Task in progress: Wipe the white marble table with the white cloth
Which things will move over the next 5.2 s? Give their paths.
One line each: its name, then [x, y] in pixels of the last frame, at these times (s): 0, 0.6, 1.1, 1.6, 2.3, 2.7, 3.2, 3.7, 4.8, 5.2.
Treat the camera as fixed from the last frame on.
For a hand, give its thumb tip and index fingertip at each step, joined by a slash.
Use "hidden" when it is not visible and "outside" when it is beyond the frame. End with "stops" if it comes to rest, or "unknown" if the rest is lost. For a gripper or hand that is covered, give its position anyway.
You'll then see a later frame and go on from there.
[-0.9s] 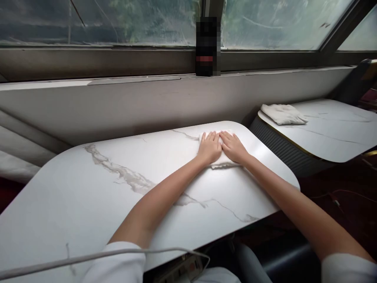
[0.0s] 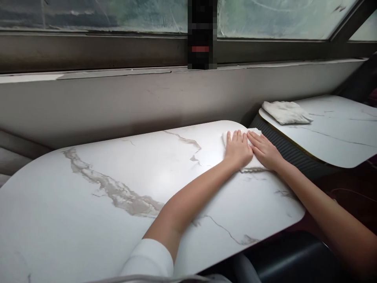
folded white cloth: [249, 151] [234, 201] [201, 136] [205, 161] [172, 208] [159, 144] [156, 175] [118, 254] [67, 280] [62, 226]
left hand: [249, 144]/[244, 133] [238, 190]/[236, 170] [201, 130]/[200, 122] [202, 154]/[202, 142] [172, 188]/[174, 170] [154, 134]/[159, 129] [151, 163]/[155, 150] [115, 228]/[128, 199] [71, 249]/[78, 214] [56, 209]/[68, 185]
right hand: [251, 145]/[245, 134] [238, 192]/[233, 168] [204, 130]/[201, 122] [205, 155]/[201, 142] [174, 197]/[168, 173] [157, 139]/[158, 128] [152, 169]/[156, 152] [115, 247]/[118, 206] [63, 272]/[67, 226] [49, 223]/[55, 193]

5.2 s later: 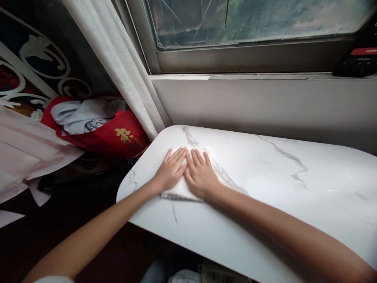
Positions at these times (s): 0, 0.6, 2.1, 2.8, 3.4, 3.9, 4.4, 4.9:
folded white cloth: [186, 176] [188, 141] [179, 137] [158, 217] [207, 138] [218, 196] [247, 200] [250, 147]
left hand: [185, 163]/[190, 151] [188, 134]/[193, 127] [177, 131]/[181, 126] [157, 198]/[168, 180] [207, 130]/[210, 124] [218, 181]/[219, 163] [245, 183]/[247, 167] [251, 140]/[253, 132]
right hand: [185, 170]/[186, 153] [186, 139]/[191, 127] [178, 133]/[183, 125] [153, 219]/[163, 183] [209, 132]/[211, 124] [221, 189]/[217, 167] [251, 189]/[248, 167] [255, 143]/[256, 133]

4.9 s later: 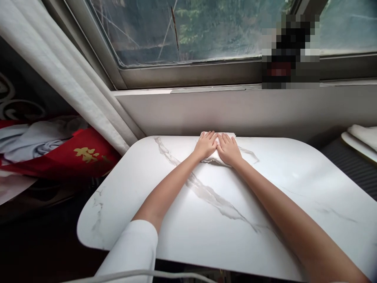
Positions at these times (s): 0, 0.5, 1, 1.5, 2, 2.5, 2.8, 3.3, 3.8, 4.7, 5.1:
folded white cloth: [217, 149] [251, 233] [256, 190] [257, 149] [311, 215] [338, 204] [298, 156] [319, 172] [344, 253] [258, 149] [277, 220]
left hand: [216, 142]/[217, 135] [254, 220]/[251, 193] [256, 177]/[256, 164] [258, 141]/[255, 134] [315, 202]/[301, 179] [342, 194]/[330, 173] [300, 149]/[295, 140] [322, 165]/[313, 151] [352, 246]/[339, 210] [259, 142]/[258, 135] [278, 206]/[276, 185]
right hand: [219, 145]/[220, 135] [254, 224]/[248, 196] [259, 179]/[253, 163] [260, 142]/[255, 135] [314, 205]/[304, 181] [342, 193]/[325, 174] [302, 151]/[293, 140] [323, 167]/[313, 153] [347, 246]/[345, 214] [262, 146]/[259, 136] [277, 214]/[272, 186]

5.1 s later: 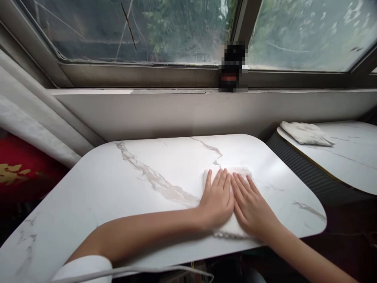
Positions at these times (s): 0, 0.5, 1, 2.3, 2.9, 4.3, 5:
folded white cloth: [233, 203] [203, 194] [193, 147] [171, 186] [168, 152] [125, 154] [76, 217]
left hand: [233, 191]/[232, 174] [202, 177]/[203, 163] [191, 138]/[191, 132] [170, 171]/[173, 160] [168, 144]/[170, 138] [126, 144]/[133, 139] [82, 200]/[91, 179]
right hand: [233, 198]/[228, 176] [201, 184]/[198, 166] [193, 141]/[192, 134] [170, 180]/[170, 162] [168, 148]/[169, 138] [125, 147]/[132, 136] [77, 204]/[91, 178]

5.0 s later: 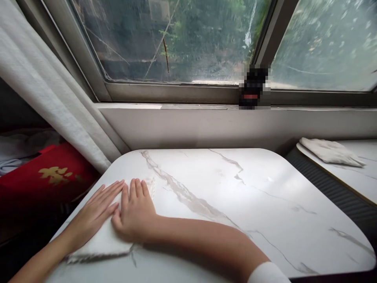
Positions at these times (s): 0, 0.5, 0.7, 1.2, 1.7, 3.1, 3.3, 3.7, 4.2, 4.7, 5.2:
folded white cloth: [112, 222] [114, 246] [130, 195] [165, 164] [200, 242] [252, 203] [282, 237] [271, 182] [284, 167] [319, 239] [261, 181]
right hand: [114, 210]/[125, 184] [109, 243]/[119, 204] [131, 185]/[138, 168] [167, 159]/[168, 149] [198, 233]/[192, 202] [252, 198]/[244, 179] [284, 230]/[274, 206] [271, 173]/[263, 164] [285, 162]/[276, 154] [321, 234]/[314, 207] [262, 174]/[256, 163]

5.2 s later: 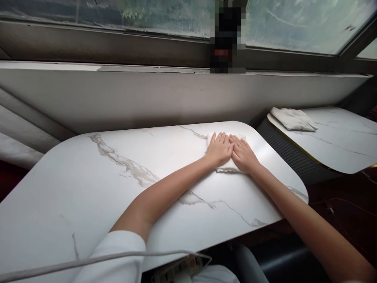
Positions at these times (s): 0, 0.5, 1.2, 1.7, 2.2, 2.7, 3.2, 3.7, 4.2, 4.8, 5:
folded white cloth: [230, 154] [203, 135] [185, 239] [164, 148] [161, 153] [127, 256] [127, 143] [86, 204] [18, 249] [90, 147] [88, 148]
left hand: [233, 144]/[228, 135] [203, 127]/[200, 122] [186, 222]/[194, 194] [160, 137]/[163, 129] [158, 141]/[160, 132] [130, 220]/[137, 193] [122, 132]/[127, 126] [83, 186]/[94, 165] [17, 222]/[39, 193] [89, 135]/[96, 127] [85, 139]/[91, 130]
right hand: [231, 148]/[226, 136] [204, 131]/[200, 123] [184, 241]/[181, 204] [159, 144]/[162, 131] [156, 148]/[159, 134] [126, 240]/[124, 202] [122, 134]/[126, 125] [80, 193]/[89, 168] outside/[22, 203] [82, 139]/[89, 128] [79, 143]/[85, 131]

